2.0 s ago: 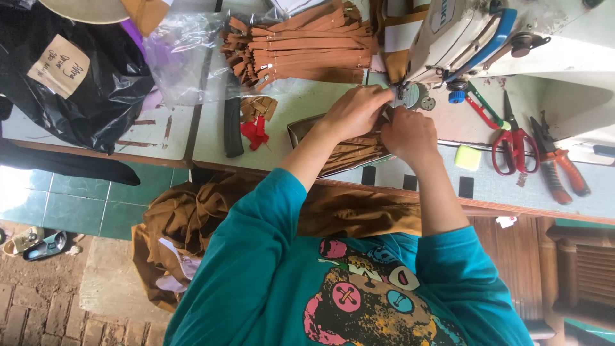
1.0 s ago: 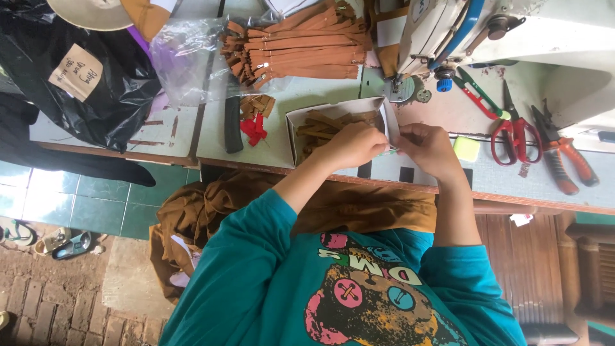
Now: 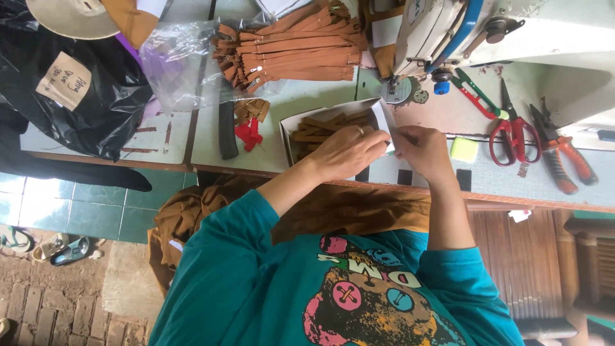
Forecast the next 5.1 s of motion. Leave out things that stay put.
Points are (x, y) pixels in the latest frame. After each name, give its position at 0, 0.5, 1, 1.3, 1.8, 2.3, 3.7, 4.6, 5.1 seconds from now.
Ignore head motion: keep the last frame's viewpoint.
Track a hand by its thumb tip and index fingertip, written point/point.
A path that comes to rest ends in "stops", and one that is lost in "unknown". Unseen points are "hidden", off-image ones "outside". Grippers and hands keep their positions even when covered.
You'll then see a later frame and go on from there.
white cardboard box of brown fabric tabs: (334, 133) (333, 138) (331, 135) (332, 124) (330, 123) (330, 126) (524, 96) (503, 89) (503, 89)
small red ribbon strip: hidden hidden hidden hidden hidden hidden (294, 146) (342, 127) (315, 118)
small pale round disc: hidden hidden hidden hidden hidden hidden (372, 148) (372, 148) (417, 142)
left hand: (378, 150)/(376, 151) (385, 127)/(377, 129) (386, 117)/(380, 122) (390, 110)/(380, 122) (390, 100)/(380, 113) (396, 103)/(378, 118) (346, 142)/(348, 143) (329, 130)/(332, 130) (306, 131)/(310, 125)
right hand: (397, 135)/(395, 131) (392, 112)/(387, 104) (391, 115)/(383, 108) (395, 114)/(388, 110) (391, 143)/(385, 126) (379, 130)/(393, 101) (560, 115)/(592, 107) (406, 141)/(401, 134) (372, 146)/(373, 145)

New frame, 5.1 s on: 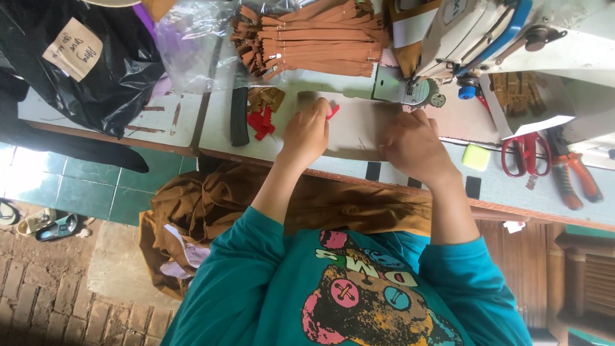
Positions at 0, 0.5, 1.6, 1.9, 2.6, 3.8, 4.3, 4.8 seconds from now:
shallow cardboard box lid: (348, 127) (348, 127) (352, 123) (352, 125) (349, 125) (358, 130) (358, 127) (364, 128)
small red ribbon strip: (332, 111) (353, 116) hidden hidden (269, 98) stops
small pale round disc: (434, 144) (484, 142) stops
bunch of brown zippers: hidden hidden (312, 34) (315, 35) (313, 13) (370, 123) stops
left hand: (321, 124)/(326, 118) (342, 122)/(344, 121) (303, 49)/(319, 15) (304, 48)/(322, 15) (295, 12)/outside (302, 107)/(293, 87) (320, 125)/(306, 88) (316, 124)/(303, 94)
right hand: (387, 145)/(387, 144) (470, 127)/(479, 128) (403, 135)/(402, 121) (397, 127)/(391, 119) (391, 123)/(392, 117) (428, 116)/(428, 116) (389, 137)/(406, 118) (405, 147)/(420, 133)

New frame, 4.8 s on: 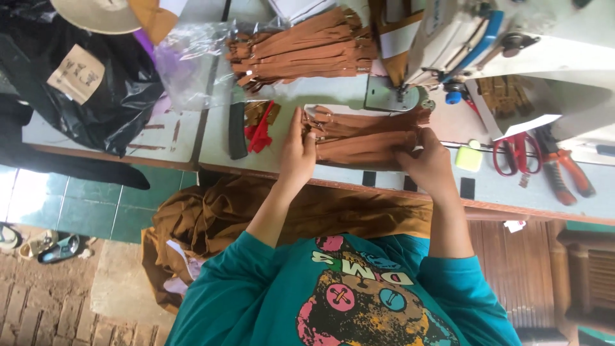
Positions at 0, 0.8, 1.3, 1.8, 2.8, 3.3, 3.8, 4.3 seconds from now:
white cardboard box of brown fabric tabs: (509, 101) (509, 101) (518, 101) (522, 104) (528, 102) stops
shallow cardboard box lid: (359, 137) (481, 131) hidden hidden hidden hidden hidden hidden
bunch of brown zippers: (365, 137) (507, 118) (479, 109) (477, 108) (476, 115) stops
bunch of brown zippers: hidden hidden hidden hidden hidden hidden (419, 158) (331, 107)
left hand: (314, 136)/(300, 108) (472, 139)/(452, 122) (462, 113)/(441, 81) (456, 110)/(432, 84) (303, 75)/(307, 47) (360, 82)/(348, 94) (389, 156)/(374, 161) (304, 98)/(300, 90)
right hand: (400, 154)/(413, 140) (518, 149)/(559, 130) (534, 107)/(550, 104) (541, 116)/(533, 137) (456, 163)/(469, 172) (425, 166)/(431, 158) (449, 171)/(448, 169) (332, 130)/(338, 101)

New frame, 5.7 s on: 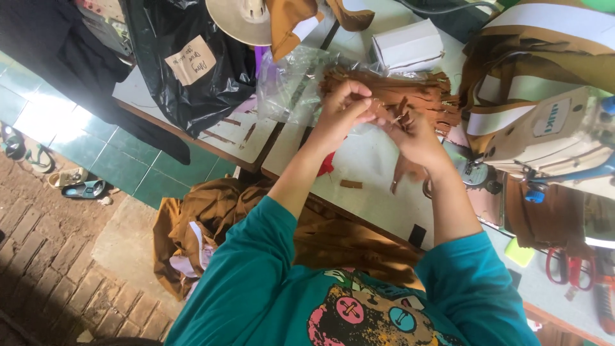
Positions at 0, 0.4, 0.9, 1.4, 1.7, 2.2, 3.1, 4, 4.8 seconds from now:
bunch of brown zippers: (407, 135) (446, 124) (434, 121) (402, 113) (412, 107) (410, 106) (403, 110) (422, 113) (425, 107)
left hand: (368, 100)/(368, 90) (368, 104)/(364, 90) (339, 100)/(344, 88) (364, 92)/(365, 95) (341, 98)/(341, 93) (341, 71)/(344, 78) (349, 96)/(357, 82) (341, 99)/(348, 89) (343, 82)/(350, 76)
right hand: (369, 113)/(390, 135) (430, 110)/(415, 123) (420, 104)/(409, 107) (372, 109)/(368, 100) (404, 92)/(415, 105) (400, 95)/(425, 115) (369, 115)/(402, 117) (399, 104)/(407, 103) (416, 99)/(437, 107)

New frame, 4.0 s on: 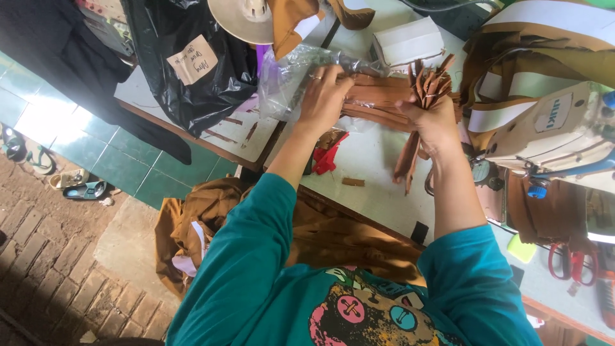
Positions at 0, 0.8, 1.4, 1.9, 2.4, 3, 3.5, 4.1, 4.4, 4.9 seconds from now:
bunch of brown zippers: (423, 111) (425, 104) (414, 102) (412, 100) (422, 110) (414, 106) (411, 107) (423, 110) (422, 106) (434, 107)
left hand: (342, 97)/(349, 87) (344, 81)/(351, 75) (372, 79)/(380, 63) (361, 83)/(356, 95) (333, 78)/(342, 76) (359, 79)/(360, 85) (381, 93)/(379, 93) (375, 96)/(379, 91) (377, 70)/(377, 58) (342, 78)/(345, 85)
right hand: (399, 102)/(407, 101) (417, 96)/(437, 104) (405, 101)/(411, 99) (392, 91)/(392, 78) (403, 92)/(402, 71) (386, 93)/(382, 77) (380, 110)/(381, 92) (392, 104)/(399, 80) (396, 101)/(401, 67) (415, 90)/(425, 113)

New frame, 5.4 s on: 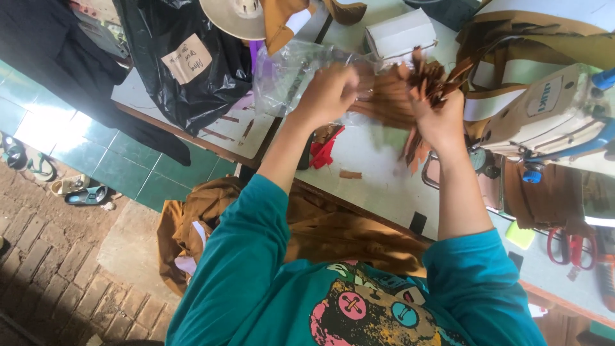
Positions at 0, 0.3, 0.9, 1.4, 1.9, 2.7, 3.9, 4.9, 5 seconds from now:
bunch of brown zippers: (430, 101) (429, 102) (408, 108) (433, 103) (419, 108) (461, 154) (551, 209) (566, 185) (569, 188)
left hand: (353, 91)/(352, 88) (340, 91)/(343, 91) (374, 94)/(381, 74) (335, 97)/(338, 95) (373, 82)/(385, 82) (442, 214)/(446, 129) (528, 214)/(533, 207) (414, 140)/(426, 138) (404, 118)/(414, 119)
right hand: (411, 85)/(406, 68) (413, 92)/(414, 112) (381, 109)/(379, 110) (409, 90)/(416, 113) (387, 104)/(396, 114) (421, 150)/(427, 155) (548, 142)/(537, 138) (566, 202)/(572, 177) (561, 215)/(581, 207)

